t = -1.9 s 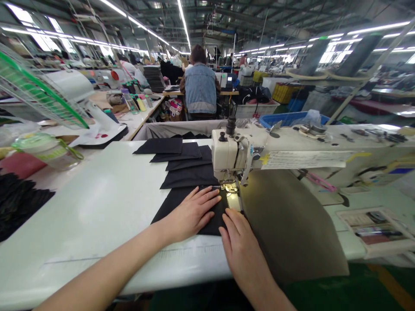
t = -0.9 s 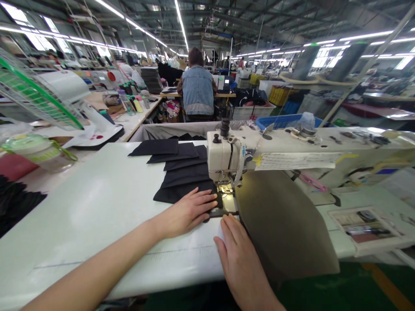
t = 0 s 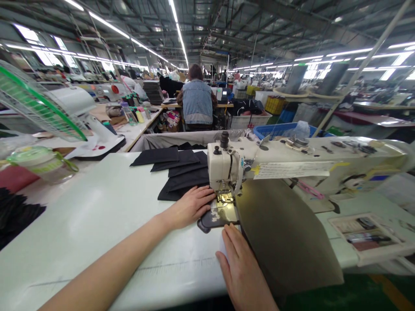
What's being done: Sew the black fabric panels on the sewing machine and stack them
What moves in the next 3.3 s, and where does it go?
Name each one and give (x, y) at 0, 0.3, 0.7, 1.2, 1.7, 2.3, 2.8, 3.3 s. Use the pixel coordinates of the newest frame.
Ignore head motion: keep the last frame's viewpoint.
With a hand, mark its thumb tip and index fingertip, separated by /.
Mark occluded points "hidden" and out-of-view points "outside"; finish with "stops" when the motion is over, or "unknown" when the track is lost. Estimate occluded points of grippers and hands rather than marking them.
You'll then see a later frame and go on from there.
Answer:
black fabric panel: (186, 190) (182, 196) (180, 192) (186, 234) (188, 224) (190, 219) (190, 223) (191, 218)
left hand: (210, 206)/(217, 197) (201, 205)/(208, 194) (169, 181)/(170, 170) (189, 236)/(194, 230) (212, 235)/(220, 212) (213, 230)/(219, 208) (215, 265)/(231, 248) (215, 255)/(230, 241)
right hand: (220, 253)/(220, 232) (223, 257)/(222, 236) (222, 258)/(220, 237) (210, 258)/(210, 238) (213, 245)/(214, 225) (213, 242)/(217, 223) (274, 296)/(270, 271) (305, 306)/(289, 296)

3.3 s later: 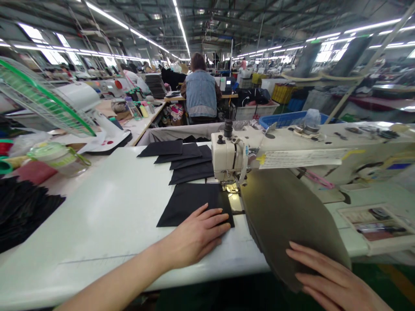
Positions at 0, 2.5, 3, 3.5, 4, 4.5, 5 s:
black fabric panel: (196, 206) (183, 180) stops
black fabric panel with olive backing: (293, 225) (194, 288) (205, 245) (199, 256) (201, 231) stops
right hand: (308, 288)/(292, 279) outside (241, 229)/(246, 233) (255, 270)/(234, 274) (231, 228)/(226, 211) (234, 223)/(226, 218) (234, 224)/(226, 219)

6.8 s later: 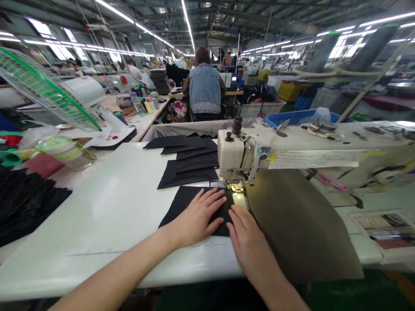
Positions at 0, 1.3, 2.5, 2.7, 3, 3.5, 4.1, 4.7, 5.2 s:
black fabric panel with olive backing: (198, 210) (195, 196) (195, 183) (195, 182) (193, 182) (182, 184) (196, 216) (200, 209) (201, 207)
left hand: (222, 220)/(228, 200) (220, 226)/(233, 214) (218, 196)/(228, 190) (218, 196)/(228, 190) (218, 194)/(224, 182) (195, 183)/(203, 180) (204, 226)/(208, 215) (225, 218)/(230, 197) (225, 216)/(230, 197)
right hand: (231, 223)/(226, 211) (229, 222)/(228, 211) (228, 219)/(228, 204) (227, 219)/(227, 204) (227, 219)/(229, 204) (231, 231)/(228, 220) (222, 234)/(221, 217) (224, 222)/(226, 206) (230, 232)/(231, 217)

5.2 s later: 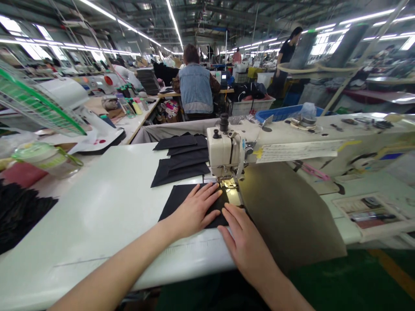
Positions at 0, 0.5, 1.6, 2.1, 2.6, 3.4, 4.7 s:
black fabric panel with olive backing: (194, 206) (194, 208) (187, 181) stops
black fabric panel with olive backing: (292, 213) (290, 215) hidden hidden (245, 246) (202, 223) (196, 229)
left hand: (219, 212)/(223, 193) (221, 240)/(232, 227) (215, 194)/(223, 189) (215, 194)/(221, 185) (200, 268)/(224, 256) (178, 219)/(175, 228) (171, 219)/(166, 226)
right hand: (224, 227)/(224, 213) (307, 277)/(288, 265) unknown

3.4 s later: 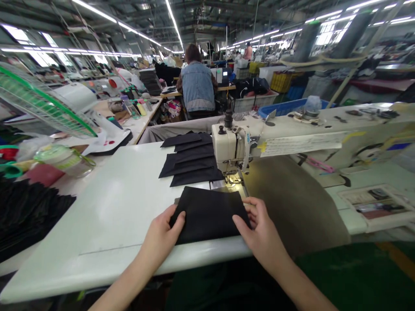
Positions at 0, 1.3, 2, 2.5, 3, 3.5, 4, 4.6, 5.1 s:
black fabric panel with olive backing: (209, 214) (203, 220) (202, 224) (198, 224) (199, 205) (198, 201) (199, 197) (194, 179) (192, 175)
left hand: (187, 210)/(184, 219) (181, 211)/(176, 218) (176, 216)/(187, 205) (210, 230)/(217, 210) (225, 206)/(229, 188) (225, 204)/(228, 185) (226, 229)/(238, 217) (221, 195)/(229, 188) (219, 186)/(226, 181)
right hand: (235, 215)/(238, 202) (229, 210)/(222, 207) (228, 213)/(219, 210) (233, 229)/(224, 215) (229, 210)/(225, 200) (228, 207)/(225, 197) (236, 231)/(232, 214) (231, 214)/(229, 201) (231, 217)/(228, 204)

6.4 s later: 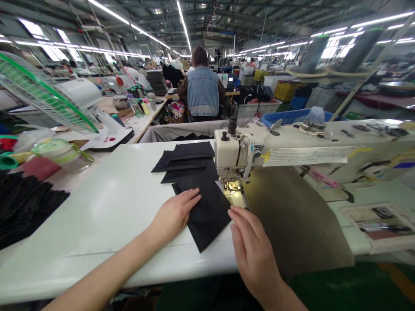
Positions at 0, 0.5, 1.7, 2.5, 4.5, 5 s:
black fabric panel: (180, 162) (180, 162) (180, 162) (180, 162) (162, 152) hidden
black fabric panel with olive backing: (187, 175) (187, 175) (187, 175) (187, 175) (165, 161) hidden
black fabric panel with olive backing: (204, 210) (202, 215) (201, 204) (194, 190) (175, 170) (176, 153)
black fabric panel with olive backing: (298, 219) (298, 219) (298, 219) (296, 220) hidden (258, 221)
left hand: (186, 206)/(201, 191) (206, 224)/(205, 200) (219, 216)/(230, 203) (220, 215)/(230, 206) (199, 177)/(202, 171) (210, 253)/(228, 247)
right hand: (232, 228)/(225, 211) (227, 224)/(224, 209) (230, 235)/(229, 216) (315, 283)/(299, 267) unknown

